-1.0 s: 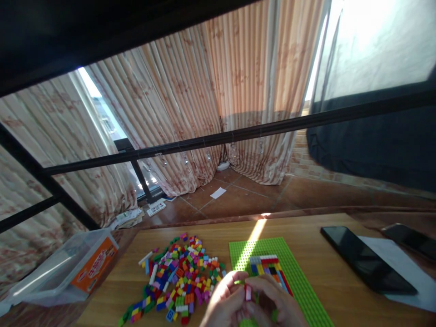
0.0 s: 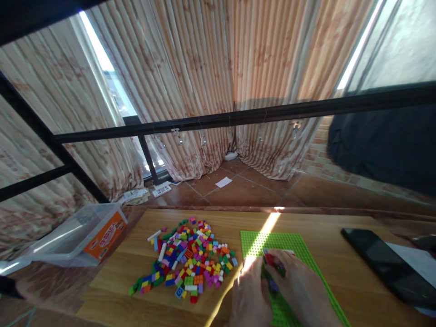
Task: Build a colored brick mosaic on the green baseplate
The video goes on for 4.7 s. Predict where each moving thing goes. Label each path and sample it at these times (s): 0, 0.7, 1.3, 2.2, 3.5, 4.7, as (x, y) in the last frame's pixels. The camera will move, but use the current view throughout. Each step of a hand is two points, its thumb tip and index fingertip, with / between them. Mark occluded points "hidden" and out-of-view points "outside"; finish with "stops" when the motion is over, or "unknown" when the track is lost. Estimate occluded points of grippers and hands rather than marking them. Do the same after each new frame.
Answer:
long white brick: (162, 252) (162, 252) (162, 252) (153, 252) (281, 291) (276, 262)
left hand: (263, 285)/(262, 259) (263, 288)/(261, 262) (264, 286)/(265, 264) (154, 262)/(153, 257) (272, 296)/(281, 290) (263, 296)/(260, 260)
right hand: (271, 263)/(267, 257) (274, 268)/(267, 262) (285, 279)/(268, 263) (280, 277)/(273, 269) (291, 292)/(287, 302) (283, 269)/(277, 266)

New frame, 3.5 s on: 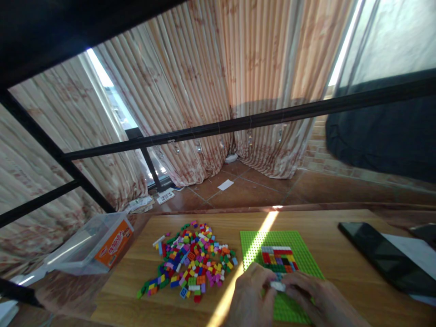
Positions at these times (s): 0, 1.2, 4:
long white brick: (278, 286) (274, 260) (273, 266)
left hand: (269, 291)/(278, 285) (263, 293)/(258, 259) (154, 256)/(159, 254)
right hand: (287, 286)/(285, 297) (281, 266)/(275, 263) (282, 276)/(275, 267)

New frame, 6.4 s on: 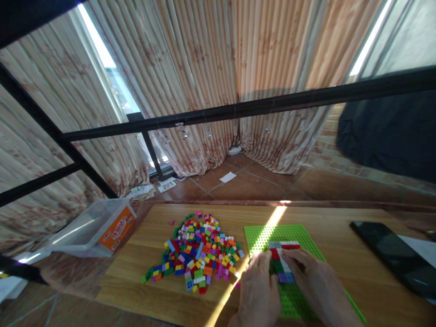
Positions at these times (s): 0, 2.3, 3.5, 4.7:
light blue brick: (189, 285) (209, 281) (265, 260) (276, 261)
left hand: (273, 281)/(274, 256) (206, 283)/(211, 279) (262, 268)/(267, 261) (274, 266)/(277, 255)
right hand: (286, 256)/(280, 258) (299, 259)/(291, 253) (300, 259)/(289, 257) (286, 257)/(282, 259)

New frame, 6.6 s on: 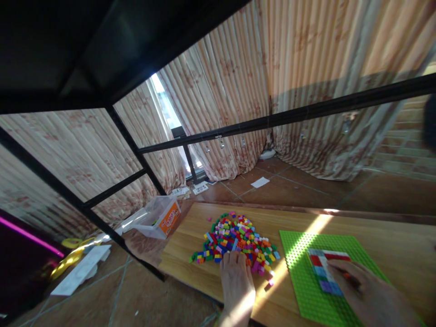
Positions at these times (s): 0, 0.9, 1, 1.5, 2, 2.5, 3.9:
green baseplate with brick mosaic: (330, 274) (330, 274) (330, 274) (330, 274) (330, 274) (330, 274) (361, 301)
red brick: (315, 261) (315, 261) (315, 261) (315, 261) (315, 261) (315, 261) (348, 267)
long white brick: (325, 267) (325, 267) (325, 267) (325, 267) hidden hidden (347, 276)
long cream-white brick: (331, 268) (331, 268) (331, 268) (331, 268) hidden hidden (349, 280)
light blue brick: (320, 272) (320, 272) (320, 272) (320, 272) hidden hidden (337, 267)
orange brick: hidden (320, 277) (320, 277) (324, 280) (323, 279) (324, 279) (326, 266)
left hand: (245, 267)/(249, 265) (323, 282)/(321, 274) (328, 284)/(319, 273) (323, 290)/(315, 267) (317, 291)/(313, 263) (327, 300)/(308, 264) (323, 268)/(344, 259)
right hand: (331, 270)/(330, 268) (359, 263)/(350, 263) (359, 262)/(350, 262) (350, 265)/(340, 267) (334, 275)/(324, 279) (334, 277)/(322, 280) (376, 269)/(377, 266)

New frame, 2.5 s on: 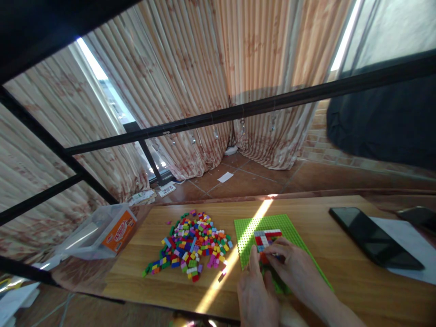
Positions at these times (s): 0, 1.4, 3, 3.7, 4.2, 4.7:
green baseplate with brick mosaic: (272, 251) (288, 267) (276, 261) stops
red brick: (259, 241) (281, 242) (273, 239) stops
long white brick: hidden (280, 249) (271, 246) stops
long cream-white brick: hidden (281, 252) (272, 248) stops
light blue brick: hidden (274, 244) (265, 240) stops
orange brick: (264, 258) (266, 246) (259, 240) stops
left hand: (265, 276)/(253, 247) (263, 248)/(277, 237) (194, 285)/(186, 266) (199, 267)/(200, 253) (198, 247)/(196, 243) (198, 244)/(198, 242)
right hand: (269, 254)/(262, 259) (296, 239)/(298, 235) unknown

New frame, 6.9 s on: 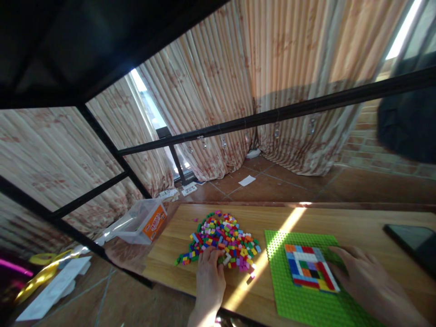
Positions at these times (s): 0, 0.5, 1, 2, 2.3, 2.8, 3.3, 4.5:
left hand: (217, 265)/(224, 256) (218, 259)/(222, 256) (282, 255)/(281, 252) (283, 249)/(285, 252) (288, 250)/(287, 250) (286, 252)/(282, 249) (281, 247)/(285, 254) (287, 256)/(285, 250)
right hand: (330, 262)/(329, 250) (329, 261)/(328, 249) (331, 260)/(327, 249) (330, 261)/(326, 250) (330, 261)/(327, 251) (330, 261)/(328, 250) (330, 260)/(327, 251) (338, 266)/(334, 258)

